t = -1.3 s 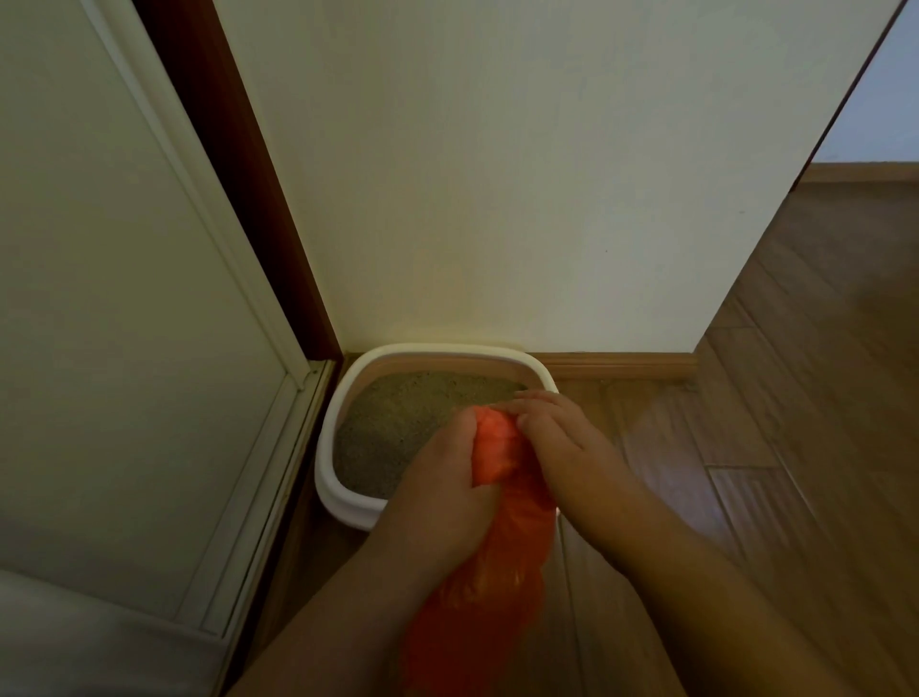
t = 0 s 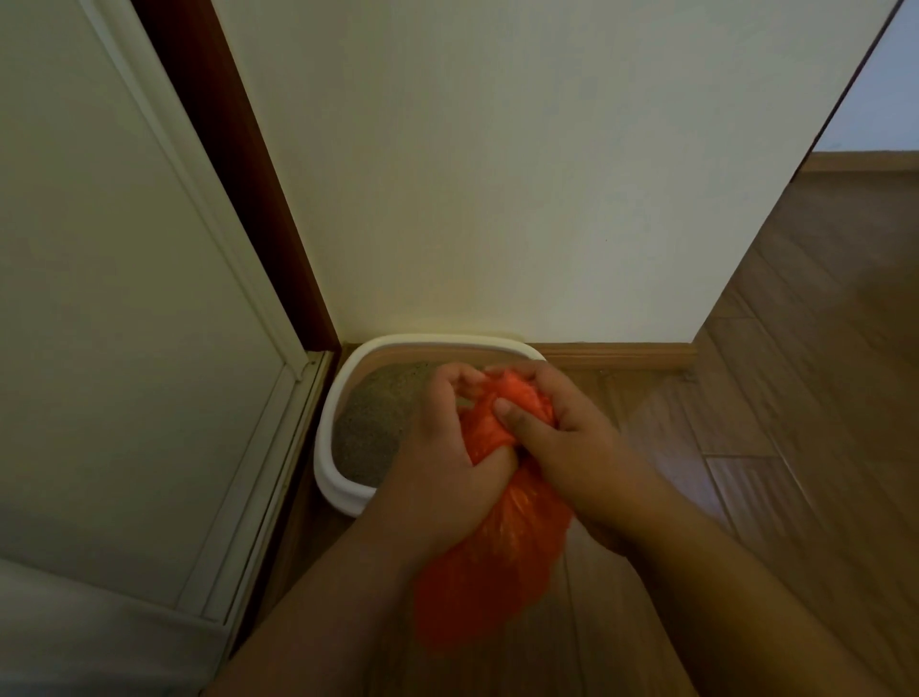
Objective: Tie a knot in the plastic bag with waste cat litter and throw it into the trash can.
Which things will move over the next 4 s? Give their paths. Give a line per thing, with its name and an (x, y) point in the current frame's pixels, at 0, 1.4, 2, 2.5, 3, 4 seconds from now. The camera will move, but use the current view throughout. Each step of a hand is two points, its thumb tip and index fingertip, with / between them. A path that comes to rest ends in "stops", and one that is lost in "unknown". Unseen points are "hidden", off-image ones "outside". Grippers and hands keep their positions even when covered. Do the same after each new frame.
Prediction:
red plastic bag: (505, 496) (498, 444) (607, 101) hidden hidden hidden
left hand: (517, 435)/(489, 369) (516, 469)/(493, 377) (618, 94)/(583, 29) unknown
right hand: (502, 398)/(490, 372) (482, 424)/(490, 373) (581, 4)/outside unknown

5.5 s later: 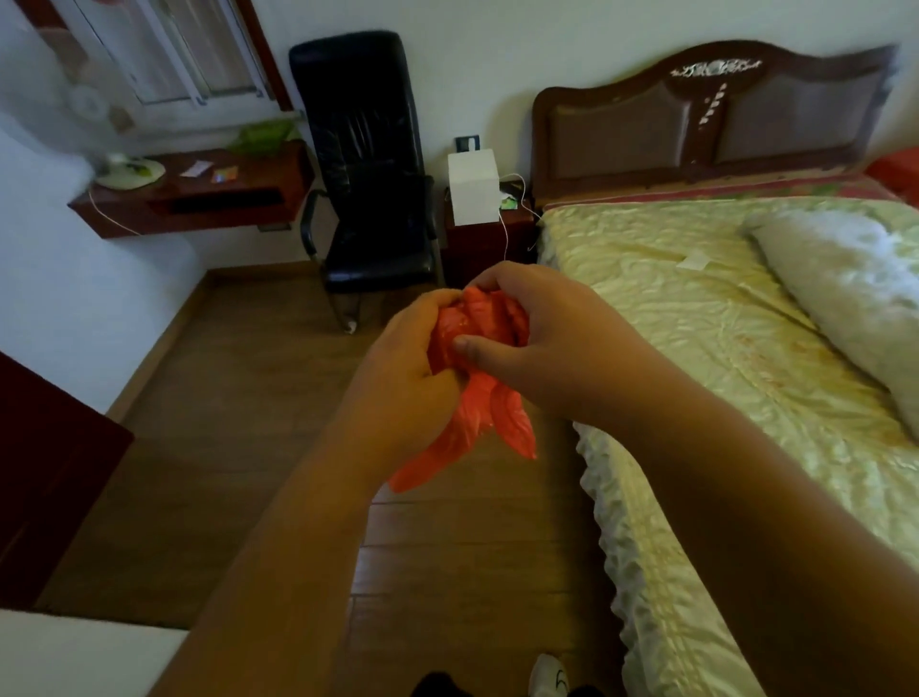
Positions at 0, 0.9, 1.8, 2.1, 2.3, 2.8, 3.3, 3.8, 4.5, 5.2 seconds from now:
red plastic bag: (478, 365) (467, 172) (398, 116) (422, 98) (433, 95) (437, 89) (441, 124) (465, 207) (478, 310) (473, 333)
left hand: (475, 352)/(463, 288) (474, 192)/(480, 146) (407, 131)/(409, 102) (424, 114)/(423, 88) (433, 111)/(431, 86) (444, 100)/(445, 83) (444, 137)/(447, 117) (471, 213)/(467, 201) (474, 315)/(473, 303) (469, 332)/(468, 332)
right hand: (451, 342)/(458, 291) (460, 166)/(472, 143) (393, 114)/(402, 98) (414, 95)/(420, 82) (425, 92)/(429, 81) (433, 87)/(441, 77) (438, 122)/(445, 116) (461, 206)/(464, 197) (472, 305)/(477, 298) (471, 328)/(474, 323)

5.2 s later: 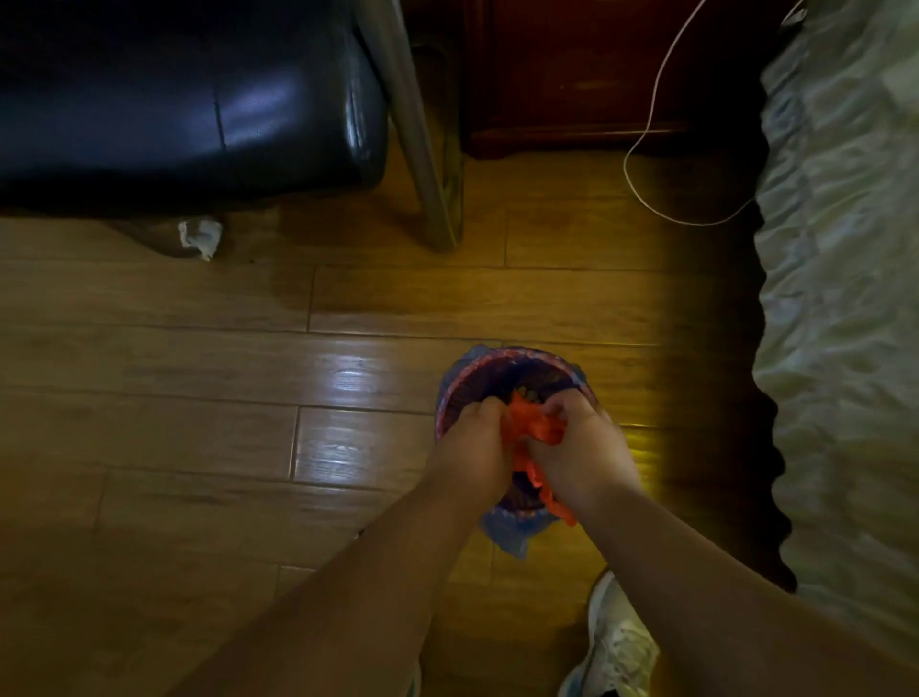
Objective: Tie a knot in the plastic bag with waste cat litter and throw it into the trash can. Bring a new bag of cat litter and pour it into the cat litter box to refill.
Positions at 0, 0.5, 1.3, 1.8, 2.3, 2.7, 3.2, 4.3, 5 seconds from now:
red plastic bag: (530, 431) (494, 409) (505, 415) (507, 422) (507, 411) (499, 415) hidden hidden hidden
left hand: (517, 437)/(511, 427) (526, 467)/(515, 399) (492, 442)/(493, 406) (499, 452)/(500, 402) (506, 452)/(501, 413) (514, 459)/(512, 414) unknown
right hand: (527, 434)/(540, 406) (523, 421)/(522, 415) (548, 450)/(530, 441) (541, 450)/(535, 452) (521, 436)/(525, 432) (528, 429)/(538, 401) unknown

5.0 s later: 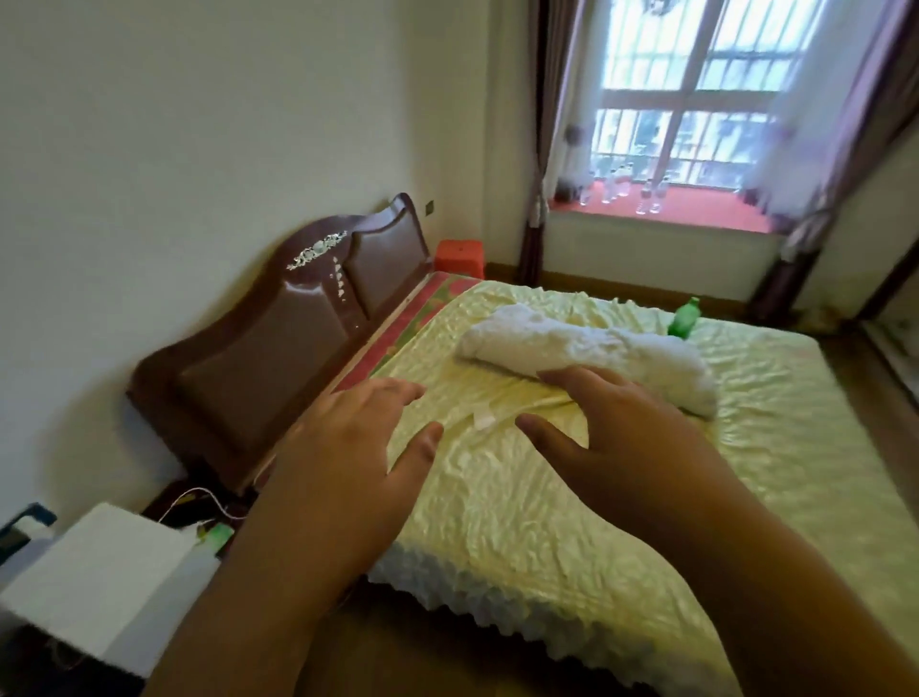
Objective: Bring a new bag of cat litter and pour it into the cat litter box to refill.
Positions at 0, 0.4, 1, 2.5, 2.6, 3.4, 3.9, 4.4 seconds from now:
left hand: (439, 422)/(431, 381) (834, 410)/(795, 355) outside unknown
right hand: (516, 409)/(532, 360) outside outside unknown

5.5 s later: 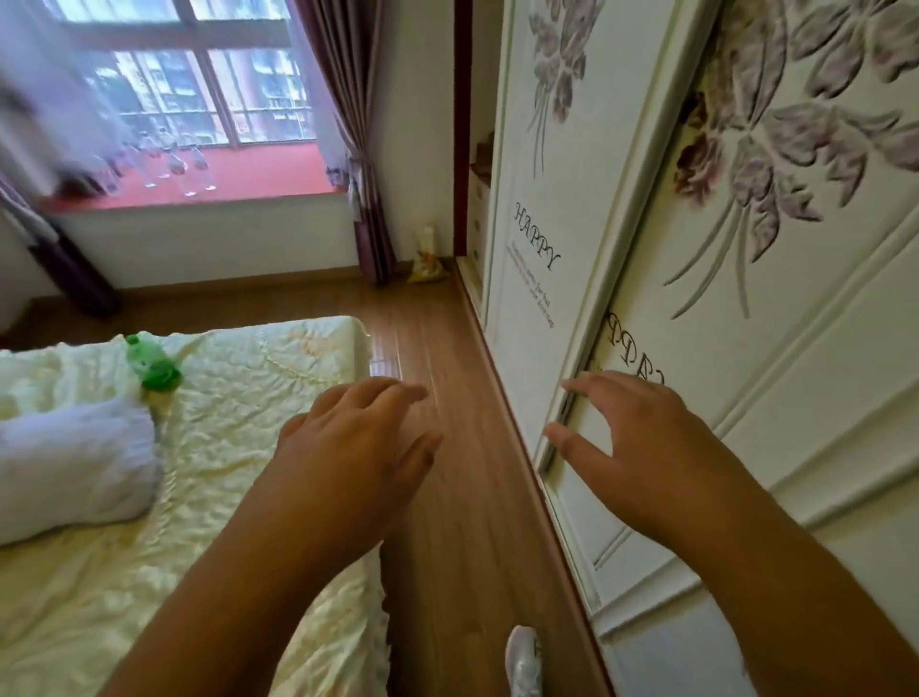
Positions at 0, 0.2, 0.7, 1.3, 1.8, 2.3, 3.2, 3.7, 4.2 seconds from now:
left hand: (446, 427)/(436, 371) (471, 317)/(452, 281) (477, 233)/(457, 220) (417, 151)/(411, 147) (407, 121)/(403, 116) (403, 95)/(397, 91) (379, 74)/(378, 76) (389, 85)/(384, 85) (397, 101)/(394, 116)
right hand: (548, 418)/(560, 371) (540, 315)/(545, 279) (524, 233)/(521, 215) (457, 154)/(463, 144) (439, 124)/(443, 119) (425, 94)/(427, 91) (407, 80)/(412, 77) (411, 88)/(415, 87) (420, 115)/(425, 116)

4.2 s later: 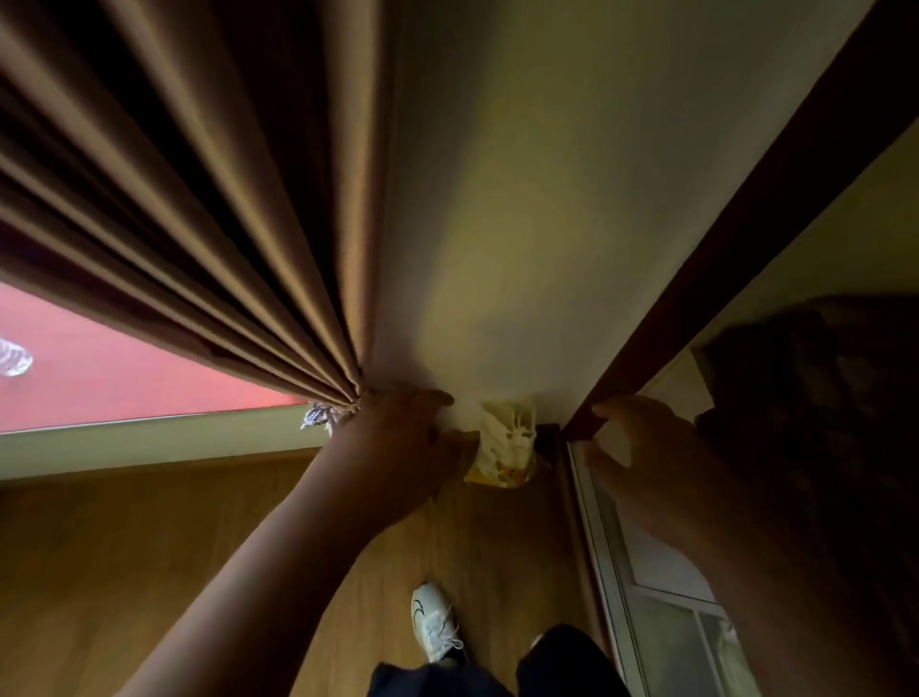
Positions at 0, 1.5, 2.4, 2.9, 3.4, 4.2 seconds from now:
yellow and white cat litter bag: (504, 446) (513, 439) (518, 440) (515, 462) (536, 453) (607, 403)
left hand: (470, 431)/(449, 397) (495, 457)/(497, 433) (496, 454)/(498, 431) (490, 456)/(493, 448) (502, 409)/(503, 411) outside/(646, 68)
right hand: (577, 441)/(591, 402) (512, 459)/(523, 452) (504, 441)/(510, 440) (518, 445)/(518, 447) (545, 403)/(557, 411) outside

